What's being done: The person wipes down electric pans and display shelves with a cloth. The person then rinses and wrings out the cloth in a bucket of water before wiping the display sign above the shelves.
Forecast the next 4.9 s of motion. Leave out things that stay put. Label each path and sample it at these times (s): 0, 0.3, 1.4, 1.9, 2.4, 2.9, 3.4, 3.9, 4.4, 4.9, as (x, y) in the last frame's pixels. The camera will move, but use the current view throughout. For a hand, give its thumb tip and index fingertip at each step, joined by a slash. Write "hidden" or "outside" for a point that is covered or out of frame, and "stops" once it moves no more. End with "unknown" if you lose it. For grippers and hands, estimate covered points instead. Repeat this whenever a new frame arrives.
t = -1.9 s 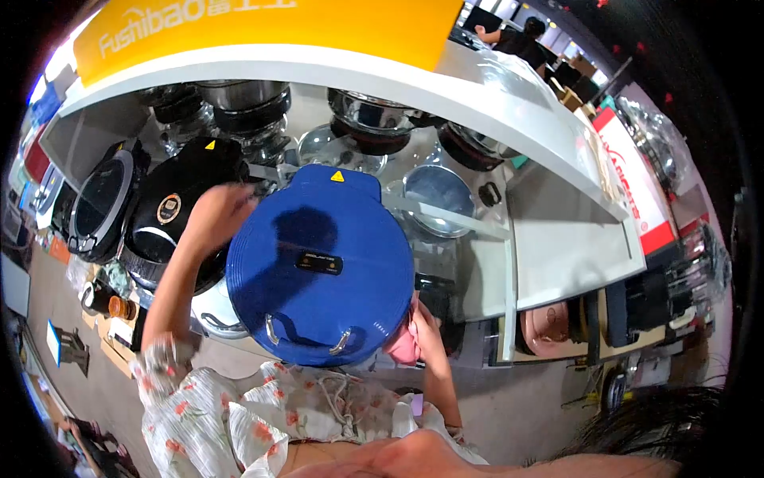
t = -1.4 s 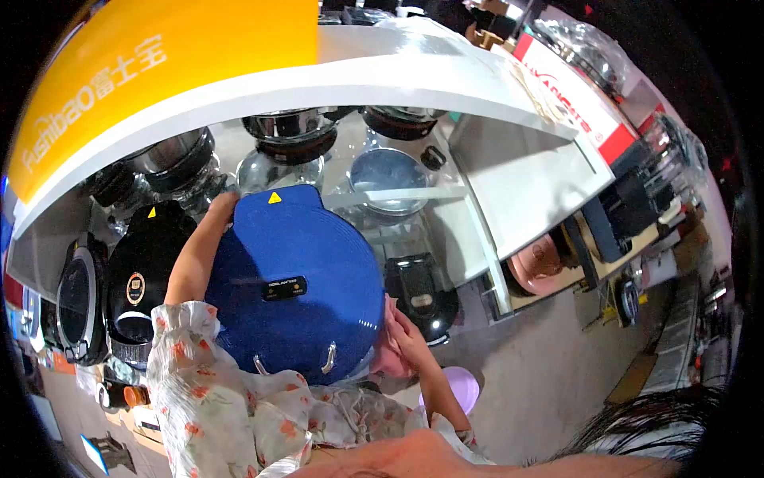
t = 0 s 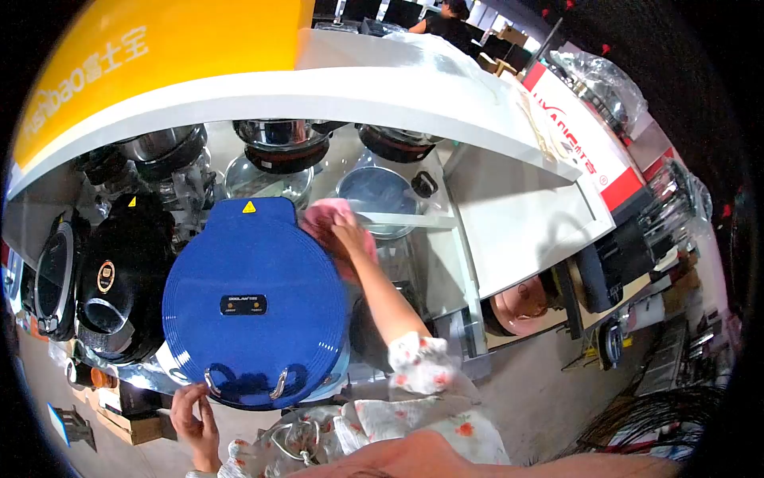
pink cloth: (334, 233) (364, 215) (378, 210) (422, 215) (459, 306) (430, 275) (457, 347) (440, 280) (464, 361) (364, 270)
left hand: (203, 396)/(204, 389) (212, 394)/(215, 388) (225, 384)/(227, 377) (235, 383)/(240, 376) (244, 387)/(249, 379) (329, 399)/(343, 395) (349, 418)/(361, 416) (331, 425)/(342, 424) (315, 421)/(324, 420) (310, 412)/(322, 411)
right hand: (338, 227)/(333, 214) (360, 225)/(359, 207) (375, 212)/(369, 201) (412, 214)/(420, 201) (452, 307)/(462, 293) (417, 286)/(423, 269) (441, 359)/(445, 344) (425, 280)/(433, 264) (448, 371)/(459, 354) (363, 271)/(359, 254)

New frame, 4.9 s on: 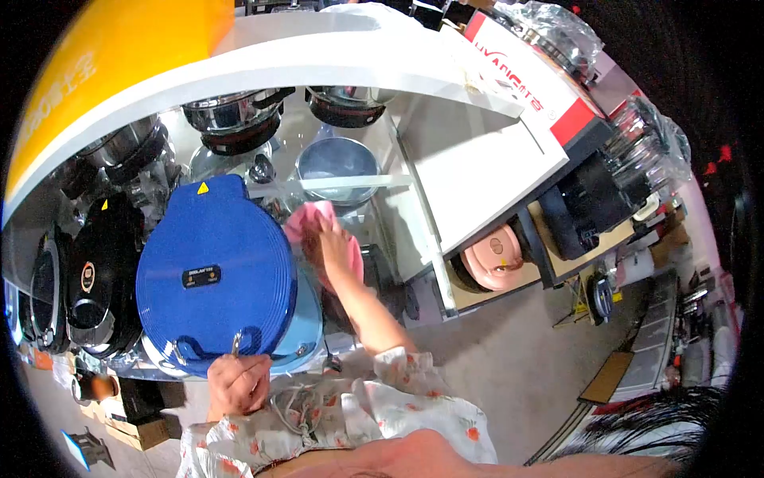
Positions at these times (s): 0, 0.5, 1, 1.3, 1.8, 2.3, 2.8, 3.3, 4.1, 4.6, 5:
pink cloth: (318, 233) (408, 190) (444, 290) (471, 336) (437, 304) (417, 258) (501, 208) (558, 165) (506, 329) (490, 352) (489, 357)
left hand: (259, 370)/(266, 365) (249, 363)/(253, 358) (272, 379)/(277, 376) (308, 387)/(315, 382) (439, 337)/(427, 295) (427, 240)/(425, 224) (498, 223)/(497, 189) (539, 192)/(562, 182) (547, 314)/(547, 286) (472, 64)/(450, 54) (472, 62)/(449, 39)
right hand: (317, 235)/(311, 218) (397, 190)/(408, 179) (438, 297)/(446, 279) (480, 312)/(475, 300) (466, 297)/(449, 281) (481, 335)/(475, 326) (487, 359)/(483, 353) (486, 351)/(481, 345) (506, 335)/(494, 317) (491, 352)/(476, 346) (492, 356)/(474, 354)

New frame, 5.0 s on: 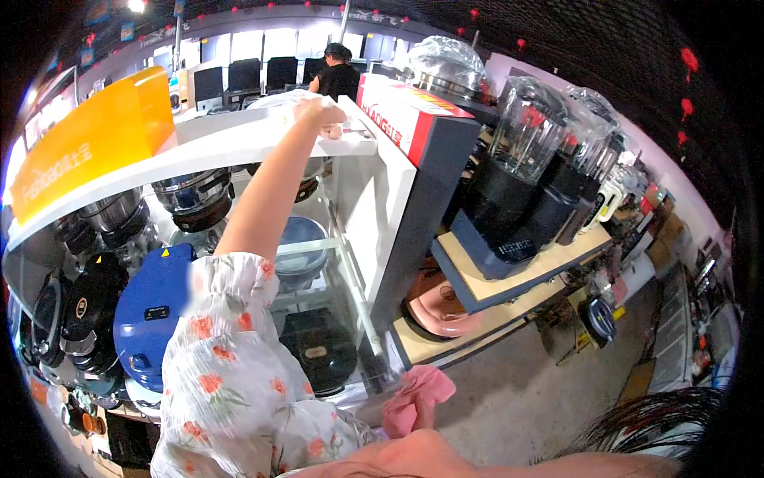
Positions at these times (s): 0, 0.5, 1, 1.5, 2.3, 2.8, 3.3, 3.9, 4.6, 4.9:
pink cloth: (417, 396) (409, 397) (408, 398) (357, 265) (342, 344) (348, 335) (334, 347) (323, 123) (249, 128) (321, 114)
wooden spatula and leaflet bundle: (335, 129) (336, 127) (335, 123) (315, 161) (277, 320) (276, 326) stops
left hand: (336, 121)/(322, 108) (342, 129)/(326, 119) (328, 131)/(318, 122) (302, 169)/(299, 149) (282, 335)/(264, 312) (332, 338)/(332, 336) (322, 341)/(315, 323) (260, 339)/(263, 308) (222, 348)/(220, 331) (201, 375)/(199, 360)
right hand: (418, 393)/(401, 393) (413, 394)/(394, 394) (407, 390)/(392, 386) (377, 241)/(347, 240) (341, 323)/(327, 333) (360, 325)/(344, 324) (345, 330)/(343, 321) (315, 137)/(339, 108) (233, 125)/(235, 120) (297, 106)/(299, 100)

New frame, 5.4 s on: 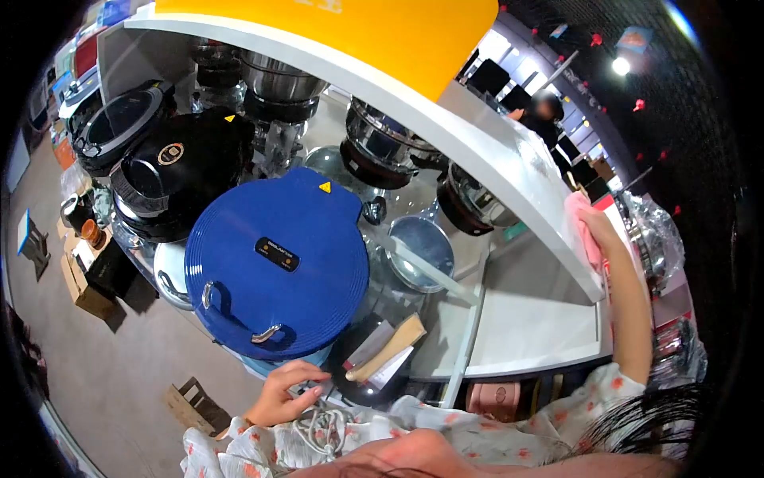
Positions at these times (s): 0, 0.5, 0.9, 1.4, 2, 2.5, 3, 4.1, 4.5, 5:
pink cloth: (581, 227) (573, 218) (484, 121) (480, 139) (567, 206) (566, 204) (570, 203) (553, 186) (583, 260) (455, 149)
left hand: (321, 390)/(327, 379) (323, 379)/(328, 368) (322, 387)/(329, 375) (336, 399)/(346, 387) (338, 394)/(345, 381) (353, 385)/(358, 374) (352, 378)/(356, 368) (347, 371)/(347, 363) stops
right hand: (573, 203)/(571, 197) (567, 195)/(561, 188) (466, 95)/(457, 96) (455, 116)/(452, 101) (557, 187)/(555, 187) (558, 189)/(562, 185) (559, 191)/(561, 191) (539, 165)/(539, 159) (581, 243)/(581, 228) (451, 160)/(443, 122)

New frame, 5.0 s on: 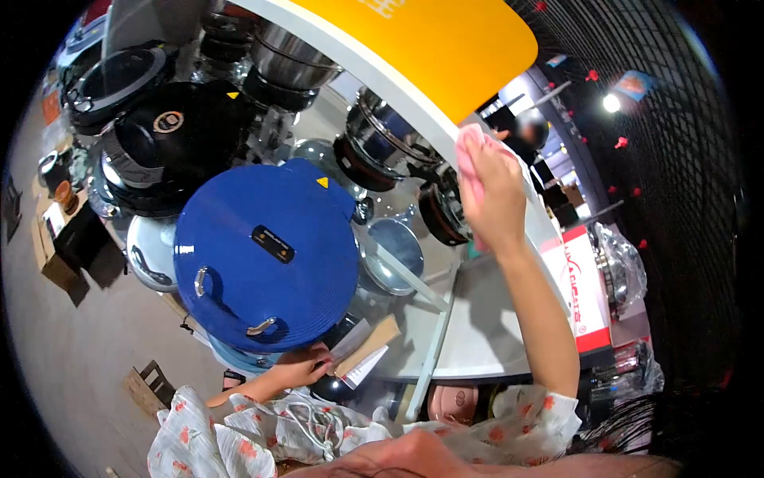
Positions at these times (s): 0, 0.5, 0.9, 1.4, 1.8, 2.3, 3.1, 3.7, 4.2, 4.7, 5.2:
pink cloth: (473, 173) (376, 62) (426, 103) (527, 226) (538, 244) (544, 324) (572, 327) (552, 354) (489, 371) (438, 379) (556, 375)
right hand: (467, 181)/(467, 147) (339, 70)/(333, 40) (402, 121)/(395, 86) (503, 223)/(519, 202) (520, 249)/(542, 227) (536, 321)/(557, 320) (555, 333)/(563, 322) (547, 354)/(550, 353) (499, 368)/(501, 369) (431, 389)/(436, 378) (562, 375)/(582, 370)

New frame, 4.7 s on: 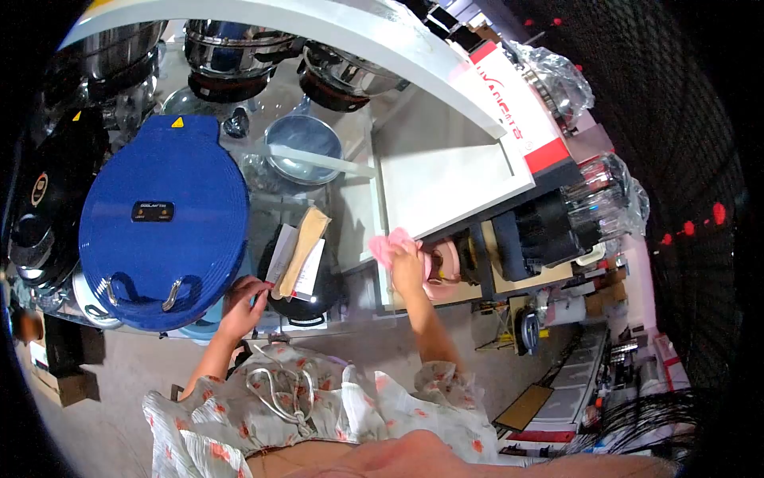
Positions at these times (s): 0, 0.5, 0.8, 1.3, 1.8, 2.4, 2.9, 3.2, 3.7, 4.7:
pink cloth: (394, 250) (514, 205) (454, 218) (457, 214) (437, 217) (419, 262) (448, 240) (447, 237) (446, 237) (423, 253)
left hand: (265, 294)/(269, 287) (268, 295)/(270, 289) (267, 294)/(269, 289) (267, 293)/(270, 288) (265, 292)/(268, 287) (424, 253)/(424, 237) (481, 198)/(481, 192) (482, 195)/(482, 193) (483, 197)/(482, 194) (429, 243)/(422, 227)
right hand: (393, 263)/(392, 250) (522, 203)/(546, 193) (453, 210)/(476, 199) (461, 209)/(479, 188) (452, 212)/(466, 194) (433, 250)/(435, 235) (475, 222)/(472, 219) (473, 219)/(471, 216) (471, 219)/(470, 216) (425, 236)/(431, 226)

